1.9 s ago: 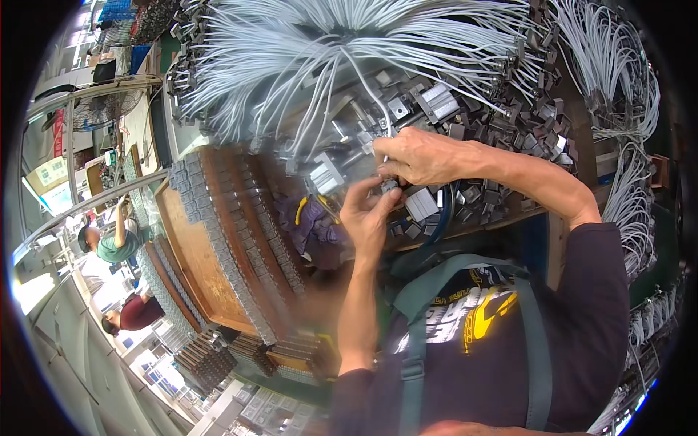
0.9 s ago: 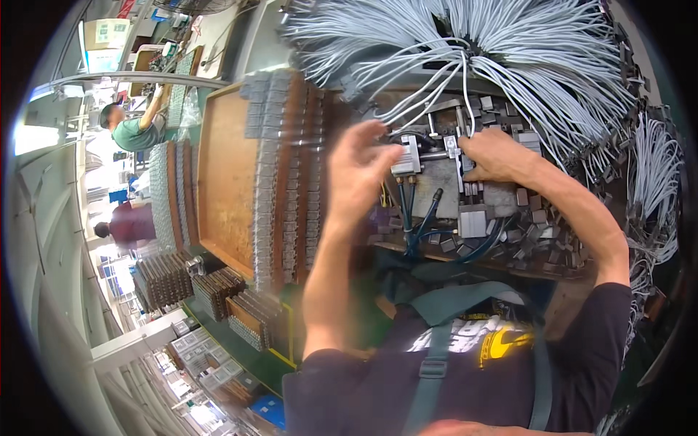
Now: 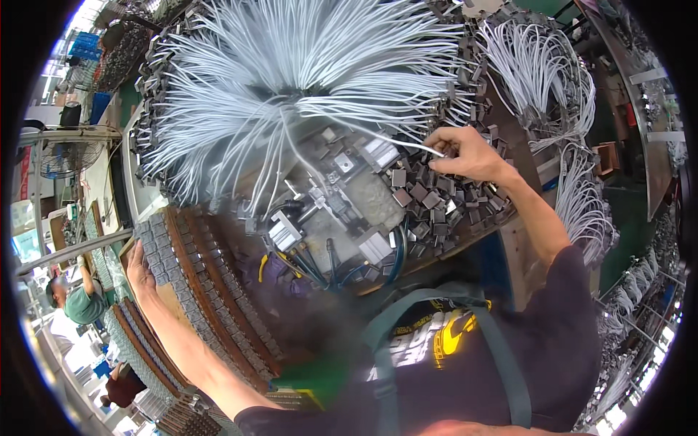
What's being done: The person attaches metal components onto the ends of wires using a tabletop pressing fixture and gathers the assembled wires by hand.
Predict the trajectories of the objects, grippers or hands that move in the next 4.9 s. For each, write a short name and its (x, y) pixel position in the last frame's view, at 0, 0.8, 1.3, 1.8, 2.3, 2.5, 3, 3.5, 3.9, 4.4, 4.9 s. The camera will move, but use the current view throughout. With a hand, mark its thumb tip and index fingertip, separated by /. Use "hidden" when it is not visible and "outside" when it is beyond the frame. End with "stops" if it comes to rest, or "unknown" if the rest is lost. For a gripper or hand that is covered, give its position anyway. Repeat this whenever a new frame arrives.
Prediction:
white wire: (297, 153) (295, 152) (276, 154) hidden hidden hidden hidden hidden hidden hidden hidden
white wire: (371, 133) (356, 155) (348, 146) (330, 145) (334, 153) (325, 157) (318, 163) (325, 158) (325, 157) (324, 143) (325, 150)
gray metal component: hidden (306, 193) (322, 201) (331, 239) (339, 246) (340, 255) (339, 255) (343, 245) (343, 224) (340, 206) (340, 213)
left hand: (138, 244)/(138, 238) (327, 201)/(301, 166) (335, 214)/(318, 179) (347, 252)/(324, 218) (350, 255)/(336, 222) (352, 263)/(328, 233) (349, 262)/(328, 249) (347, 250)/(332, 240) (340, 222)/(333, 220) (335, 233)/(313, 223) (318, 242)/(297, 232)
right hand: (434, 162)/(424, 139) (412, 240)/(400, 215) (428, 219)/(396, 193) (351, 235)/(340, 218) (357, 245)/(349, 221) (358, 259)/(311, 216) (330, 230)/(338, 230) (338, 224)/(343, 222) (349, 245)/(348, 212) (353, 211)/(342, 189) (387, 142)/(386, 127)

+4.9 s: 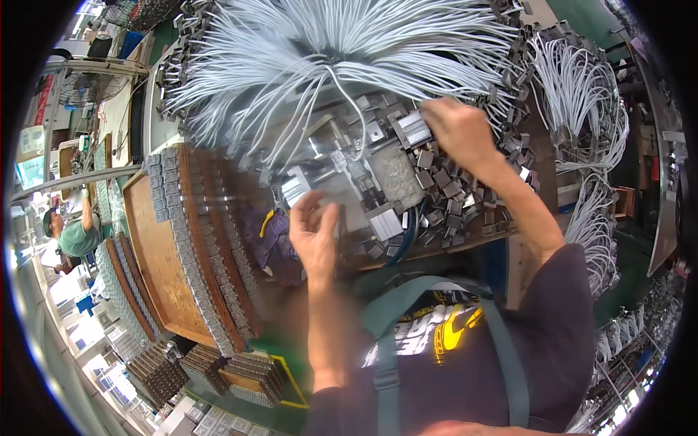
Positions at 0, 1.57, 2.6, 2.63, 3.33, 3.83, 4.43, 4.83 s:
white wire: hidden (399, 95) (415, 107) (413, 108) (370, 106) (368, 117) (359, 119) (368, 118)
gray metal component: hidden hidden (398, 177) (396, 178) (351, 206) (355, 211) (357, 216) (361, 212)
left hand: (331, 207)/(312, 192) (168, 209)/(166, 205) (394, 192)/(391, 158) (390, 192)/(388, 158) (360, 223)/(348, 187) (364, 228)/(356, 192) (361, 233)/(337, 198) (366, 220)/(349, 202)
right hand: (422, 122)/(424, 107) (483, 111)/(456, 111) (454, 192)/(452, 165) (456, 195)/(446, 166) (369, 213)/(366, 187) (372, 222)/(365, 194) (353, 192)/(357, 194) (359, 188)/(364, 188)

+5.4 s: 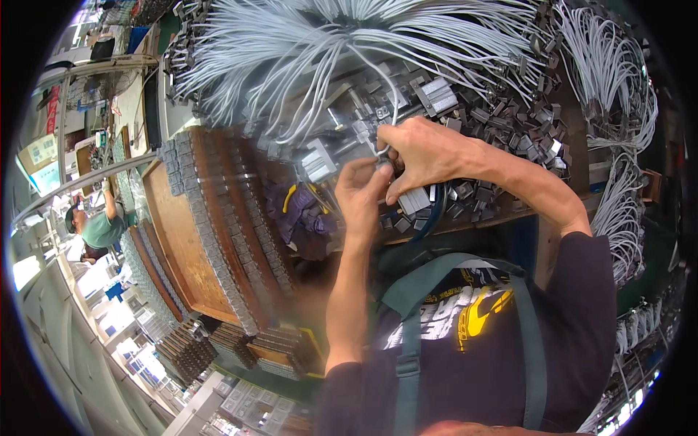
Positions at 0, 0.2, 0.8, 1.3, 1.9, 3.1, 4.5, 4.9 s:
white wire: (386, 82) (384, 75) (375, 69) (375, 69) (370, 76) (370, 76) hidden hidden
gray metal component: (385, 166) (382, 149) (370, 136) (365, 133) (379, 146) (379, 146) hidden hidden
left hand: (384, 168)/(374, 159) (391, 155)/(372, 143) (382, 145)/(345, 118) (387, 148)/(347, 114) (378, 146)/(342, 119) (161, 150)/(166, 148) (394, 193)/(379, 157) (393, 197)/(379, 158)
right hand: (390, 190)/(393, 150) (393, 177)/(394, 139) (400, 159)/(383, 123) (397, 153)/(367, 103) (475, 92)/(478, 83) (453, 177)/(425, 153) (406, 180)/(388, 152) (400, 177)/(378, 150)

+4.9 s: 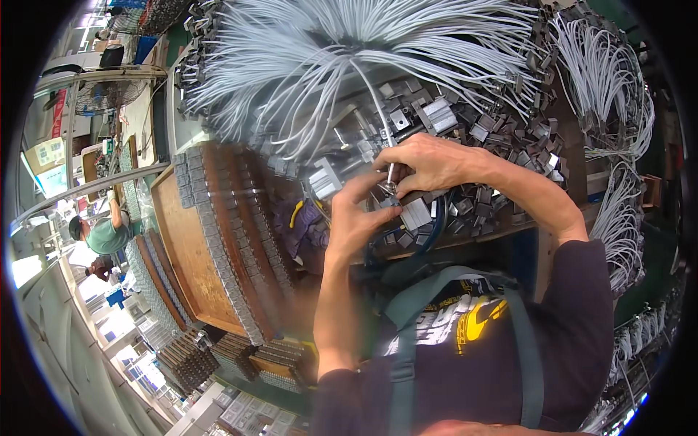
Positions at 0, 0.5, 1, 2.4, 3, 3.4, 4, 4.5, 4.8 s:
white wire: (377, 105) (366, 102) (368, 106) (356, 98) (351, 90) (348, 89) (353, 106) stops
gray metal component: (386, 198) (386, 205) (387, 195) (378, 163) (368, 151) (377, 161) (383, 172) stops
left hand: (396, 213)/(383, 176) (398, 215)/(375, 184) (393, 203)/(375, 188) (386, 167)/(354, 141) (385, 164)/(349, 133) (383, 163)/(349, 134) (389, 156)/(334, 118) unknown
right hand: (403, 194)/(382, 168) (386, 183)/(382, 171) (382, 177)/(387, 170) (400, 172)/(392, 150) (400, 171)/(368, 123) (401, 176)/(376, 139) (475, 107)/(484, 104) (475, 116)/(481, 112) (480, 129)/(484, 123)

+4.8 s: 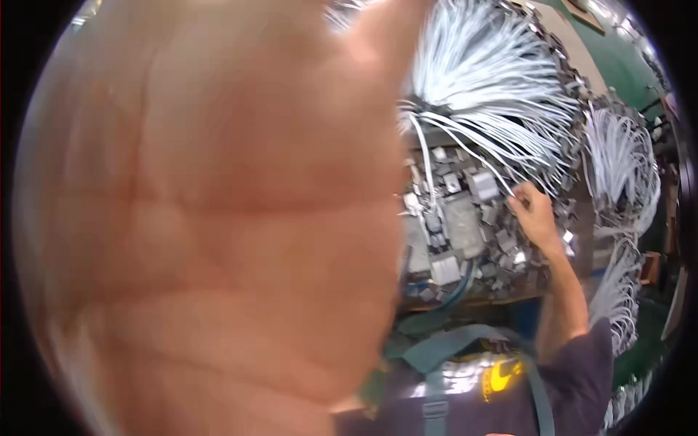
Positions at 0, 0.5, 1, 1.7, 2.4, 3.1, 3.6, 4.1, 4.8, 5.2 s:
white wire: (425, 156) (425, 156) (425, 156) (425, 156) (425, 156) (425, 156) (415, 137) hidden hidden hidden
white wire: (471, 150) (469, 149) (483, 150) (474, 156) (468, 166) (465, 163) (453, 158) (456, 158) (451, 162) (446, 162)
gray metal component: hidden hidden hidden hidden (230, 199) (383, 180) (396, 211) (439, 249) (434, 253) (429, 258)
left hand: (258, 320)/outside (303, 46)/outside outside (84, 359)/(55, 236) (227, 191)/(226, 189) (386, 189)/(376, 154) (394, 211)/(405, 168) (447, 267)/(444, 233) (440, 272)/(441, 239) (439, 275)/(432, 241)
right hand: (515, 201)/(519, 196) (510, 198)/(515, 193) (517, 201)/(520, 198) (497, 220)/(492, 192) (498, 260)/(487, 233) (500, 254)/(488, 233) (465, 257)/(464, 233) (457, 253)/(452, 228) (450, 255)/(445, 232) (445, 255)/(440, 232)

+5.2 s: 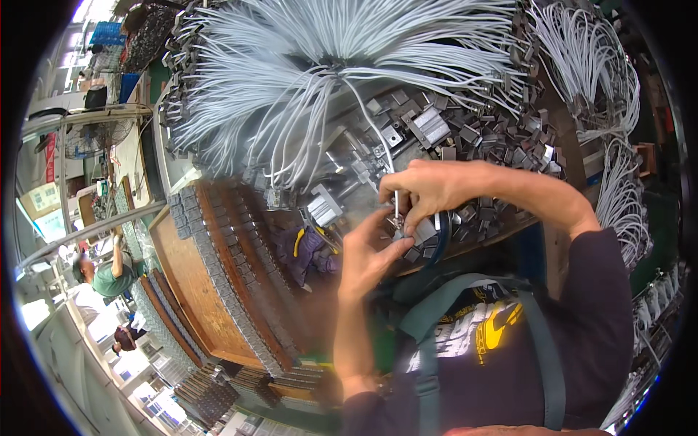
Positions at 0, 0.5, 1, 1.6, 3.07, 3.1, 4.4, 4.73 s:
white wire: (373, 125) (374, 122) (369, 111) (353, 130) (319, 117) (318, 115) hidden hidden
white wire: hidden hidden hidden hidden (378, 116) (375, 114) (359, 123) (363, 121)
gray metal component: (396, 230) (395, 219) (391, 183) (393, 203) hidden hidden hidden hidden
gray metal component: hidden hidden hidden hidden (365, 171) (351, 169) (391, 217) (390, 197)
left hand: (412, 244)/(392, 210) (401, 222)/(387, 212) (359, 204)/(349, 193) (175, 250)/(175, 247) (378, 184)/(363, 147) (359, 183)/(345, 147) (399, 226)/(384, 211) (394, 198)/(380, 192)
right hand: (408, 224)/(395, 201) (394, 213)/(398, 192) (400, 195)/(395, 166) (405, 198)/(398, 182) (454, 193)/(444, 176) (453, 194)/(443, 177) (386, 205)/(388, 192) (402, 222)/(403, 185)

